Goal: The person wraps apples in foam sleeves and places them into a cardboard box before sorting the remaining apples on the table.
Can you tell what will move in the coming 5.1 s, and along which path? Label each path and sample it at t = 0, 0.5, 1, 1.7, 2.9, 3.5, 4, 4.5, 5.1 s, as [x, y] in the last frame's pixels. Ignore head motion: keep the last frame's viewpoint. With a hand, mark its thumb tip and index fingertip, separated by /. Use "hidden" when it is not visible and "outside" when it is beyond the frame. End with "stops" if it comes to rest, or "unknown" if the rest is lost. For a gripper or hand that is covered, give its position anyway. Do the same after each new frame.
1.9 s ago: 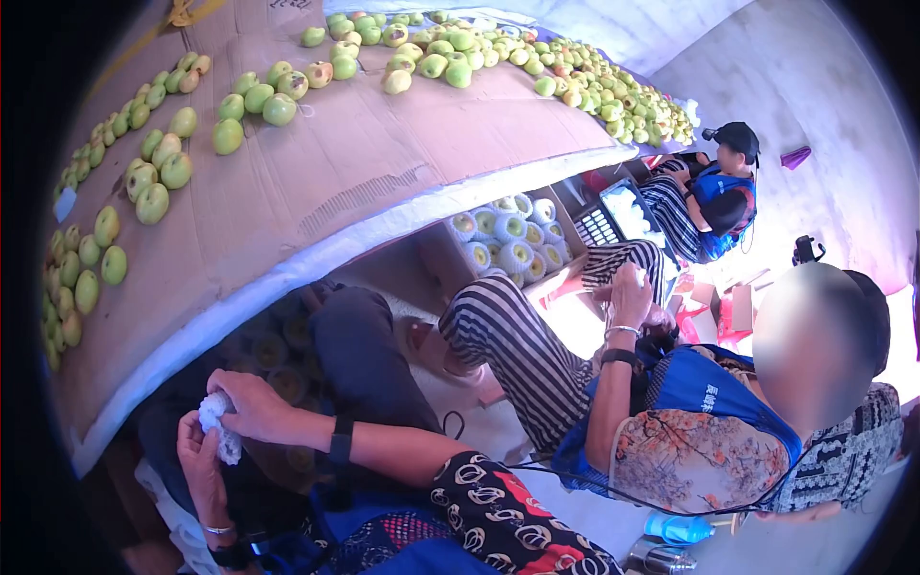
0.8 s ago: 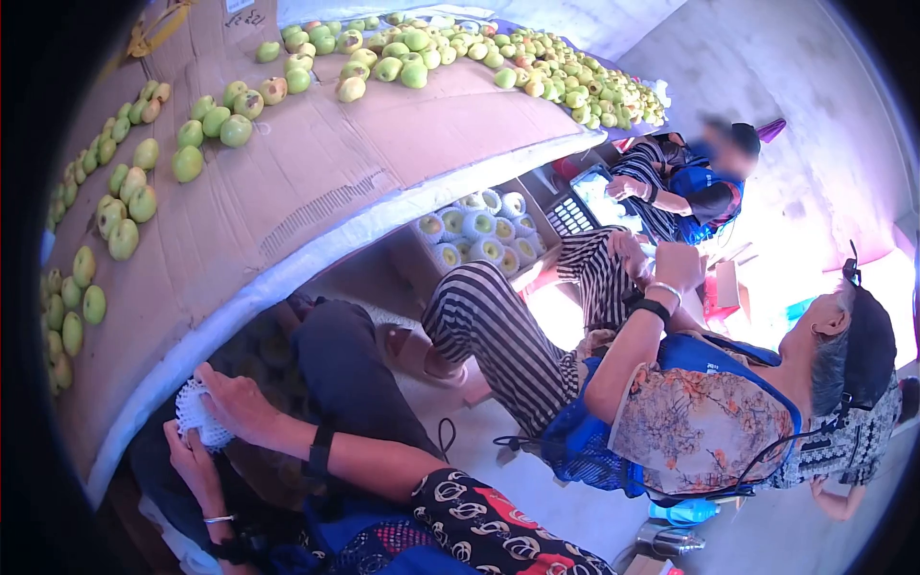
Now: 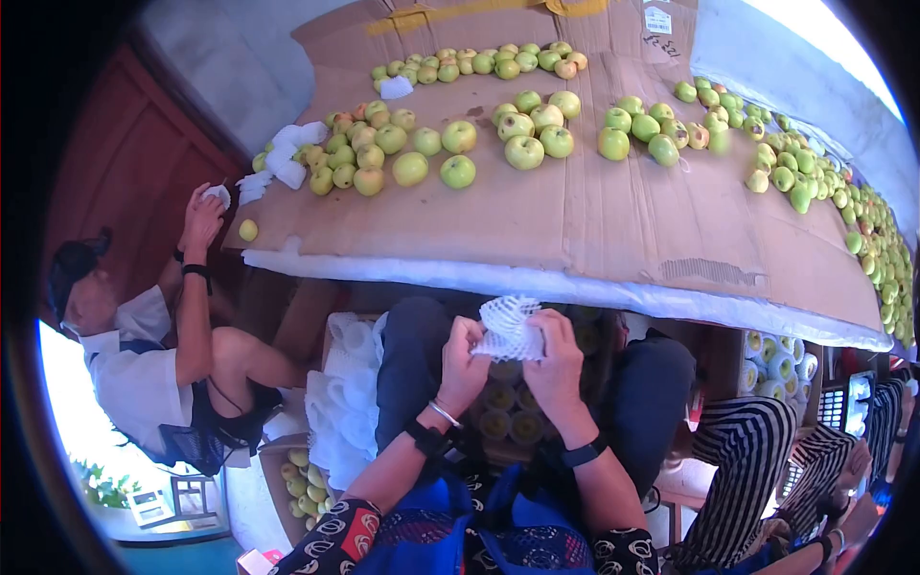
white foam net sleeve: [509, 329] [493, 356] [495, 342] [519, 340] [509, 380] stops
left hand: [489, 352]/[483, 338] [491, 339]/[494, 315] [480, 329]/[479, 315] [515, 342]/[515, 326] [505, 340]/[502, 338] [512, 349]/[506, 345] [507, 348]/[505, 344] unknown
right hand: [532, 348]/[536, 320] [517, 369]/[500, 339] [537, 352]/[540, 324] [546, 325]/[552, 313] [452, 370]/[456, 342] [311, 567]/[273, 551] [284, 551]/[276, 543] [283, 543]/[281, 532] [290, 546]/[285, 535]

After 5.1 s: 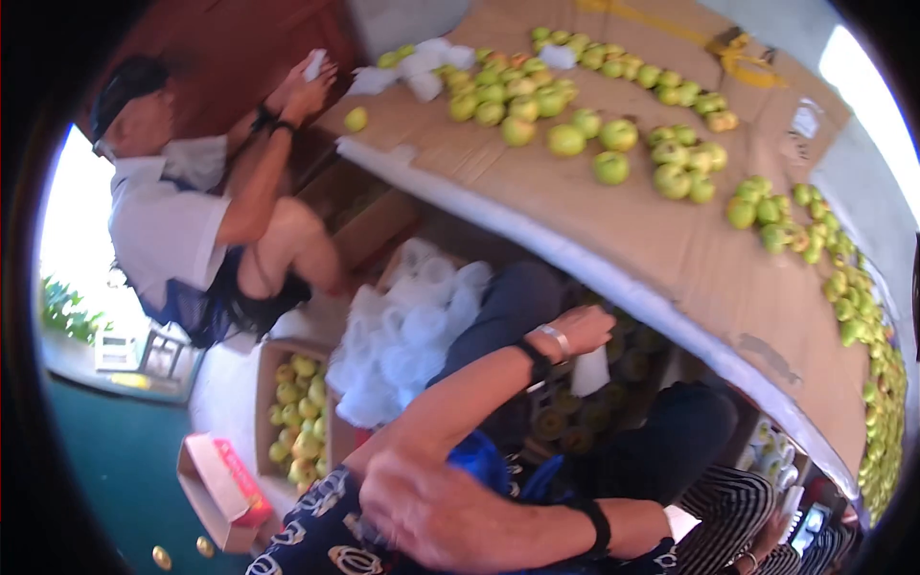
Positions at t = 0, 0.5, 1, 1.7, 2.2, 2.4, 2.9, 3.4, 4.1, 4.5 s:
white foam net sleeve: [589, 371] [601, 335] [623, 355] [619, 289] [625, 293] [629, 301] [613, 359] [615, 355] [643, 320] [673, 312]
large yellow-green apple: [671, 181] [671, 181] [671, 181] [671, 181] [671, 199] [709, 236] [654, 332] [647, 341] [640, 352] [663, 338]
left hand: [608, 335]/[603, 332] [575, 301]/[583, 309] [605, 329]/[597, 296] [606, 278]/[609, 267] [617, 281]/[614, 274] [624, 286]/[624, 279] [627, 329]/[618, 319] [632, 320]/[632, 318] [650, 331]/[646, 325] [653, 358]/[657, 301]
right hand: [381, 494]/[383, 480] [674, 339]/[663, 321] [643, 356]/[644, 339] [671, 189]/[693, 172] [669, 199]/[681, 190] [732, 233]/[705, 221] [651, 359]/[680, 308] [644, 358]/[659, 330] [623, 368]/[666, 327] [652, 342]/[698, 327]

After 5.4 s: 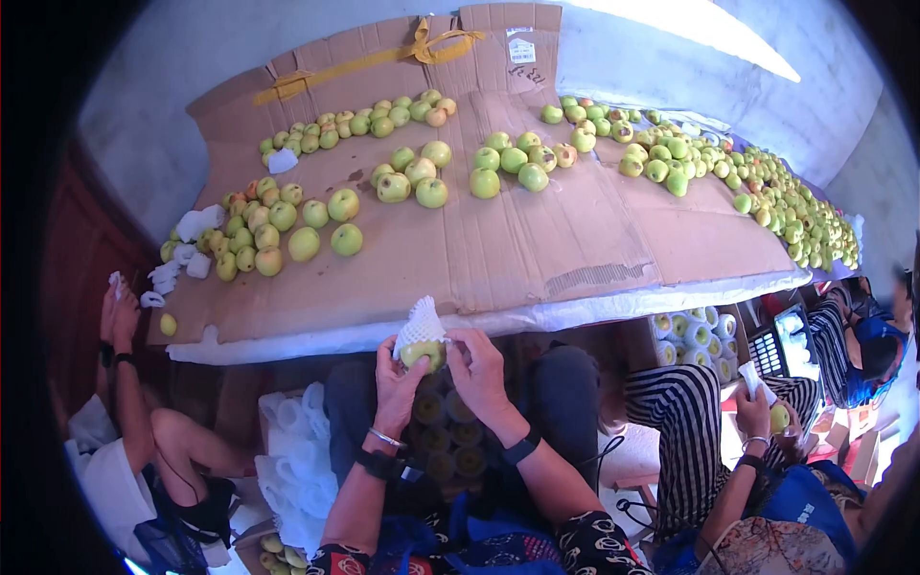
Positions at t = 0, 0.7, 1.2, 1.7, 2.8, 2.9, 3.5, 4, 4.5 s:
white foam net sleeve: [421, 328] [406, 331] [427, 332] [427, 332] [424, 367] [421, 372] [399, 364] [409, 370] [426, 380]
large yellow-green apple: [421, 354] [403, 350] [425, 350] [429, 343] [423, 366] [420, 371] [398, 361] [411, 368] [428, 380]
left hand: [425, 359]/[405, 335] [409, 356]/[378, 329] [403, 355]/[396, 340] [417, 361]/[413, 354] [381, 344]/[383, 322] [391, 346]/[398, 329] [364, 348]/[398, 332] [377, 353]/[402, 339] [392, 354]/[418, 343]
right hand: [451, 348]/[452, 338] [422, 378]/[437, 334] [422, 372]/[448, 327] [427, 366]/[450, 325] [430, 381]/[431, 340] [427, 386]/[426, 345] [438, 393]/[444, 342] [418, 392]/[421, 374] [435, 397]/[442, 364]

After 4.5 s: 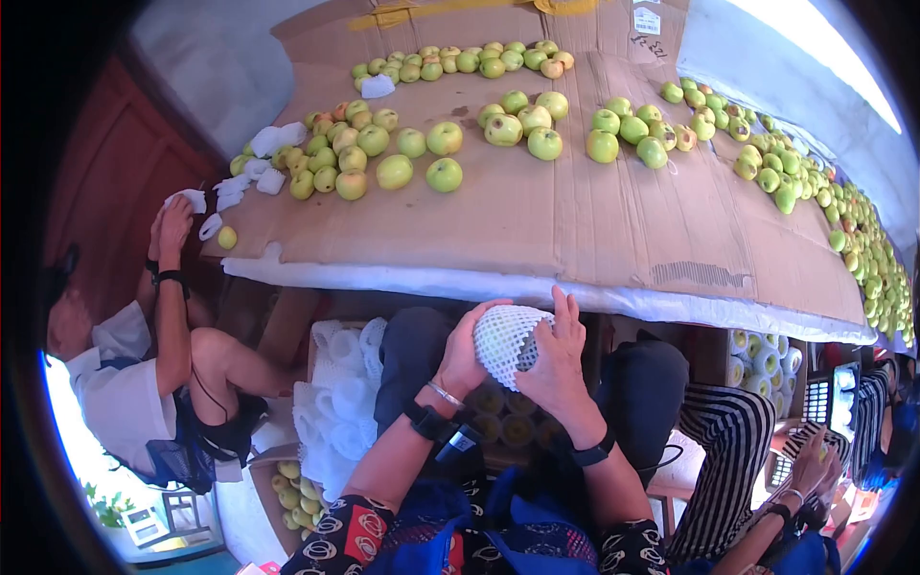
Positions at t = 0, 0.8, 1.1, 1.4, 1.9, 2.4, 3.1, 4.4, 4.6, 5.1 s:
white foam net sleeve: [510, 345] [511, 334] [511, 334] [509, 335] [506, 335] [510, 341] [512, 338] [488, 333] [490, 331] [478, 324]
large yellow-green apple: [512, 345] [511, 334] [511, 334] [511, 335] [508, 337] [511, 340] [512, 330] [493, 328] [492, 326] [477, 318]
left hand: [478, 309]/[509, 302] [464, 300]/[499, 295] [477, 301]/[495, 298] [480, 305]/[497, 298] [499, 321]/[504, 310] [499, 319]/[515, 311] [480, 313]/[515, 306] [472, 309]/[493, 307] [467, 311]/[496, 305] [445, 302]/[479, 290]
right hand: [516, 365]/[533, 332] [513, 354]/[530, 319] [516, 353]/[526, 312] [515, 348]/[527, 307] [500, 346]/[516, 304] [508, 345]/[517, 310] [544, 321]/[524, 313] [511, 357]/[521, 351] [520, 350]/[527, 348] [501, 378]/[523, 344]

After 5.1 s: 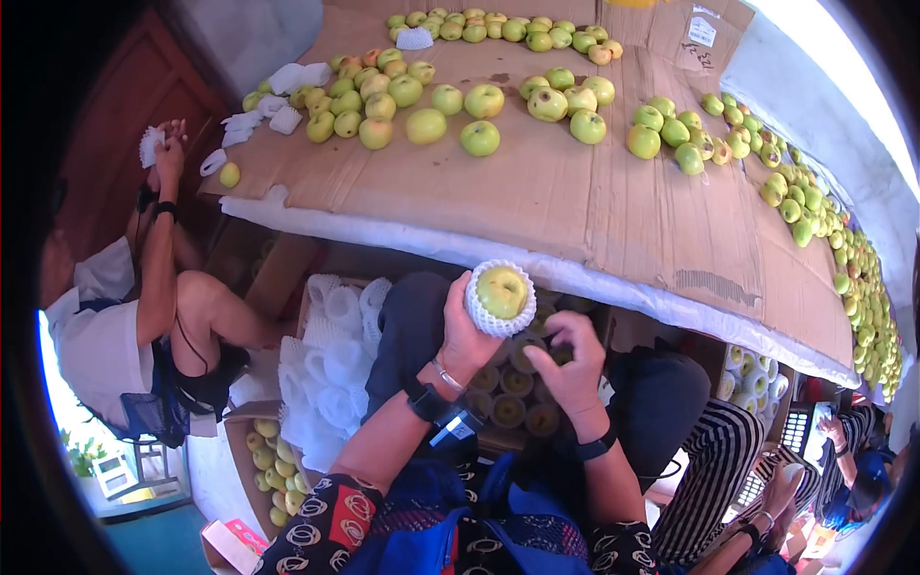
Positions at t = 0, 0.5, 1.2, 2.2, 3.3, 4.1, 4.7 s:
white foam net sleeve: [500, 300] [524, 330] [491, 419] [566, 365] [565, 358] [563, 357] hidden
large yellow-green apple: [500, 295] [526, 329] [491, 417] [566, 362] [565, 358] [563, 357] hidden
left hand: [469, 272]/[507, 265] [495, 298]/[516, 298] [496, 428]/[500, 366] [488, 365]/[492, 352] [494, 370]/[499, 360] [490, 372]/[494, 359] [432, 317]/[431, 288]
right hand: [517, 362]/[546, 329] [504, 356]/[556, 296] [502, 422]/[497, 402] [573, 362]/[567, 366] [567, 358]/[564, 361] [563, 364]/[560, 367] [665, 416]/[688, 388]

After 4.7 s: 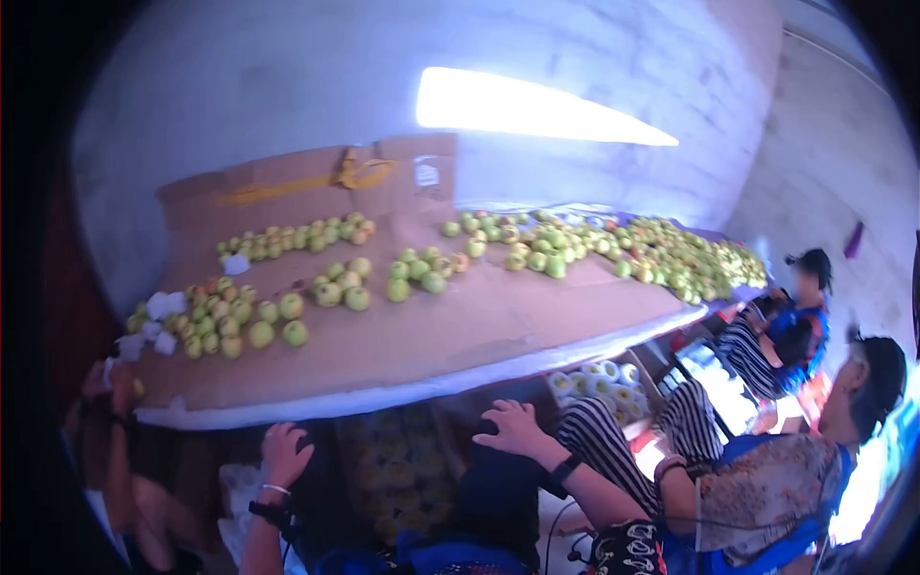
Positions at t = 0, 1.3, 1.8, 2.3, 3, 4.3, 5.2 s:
bunch of green and blushed apples: [316, 234] [316, 234] [316, 234] [316, 234] [316, 234] [308, 241] [298, 269]
left hand: [307, 448]/[299, 431] [290, 452]/[290, 437] [299, 437]/[305, 428] [320, 441]/[322, 444] [278, 358]/[278, 368] [283, 219]/[277, 220] [283, 246]/[274, 231]
right hand: [477, 438]/[484, 415] [497, 405]/[494, 394] [481, 391]/[478, 386] [469, 403]/[471, 406] [374, 275]/[377, 278] [320, 213]/[329, 208] [300, 254]/[302, 245]

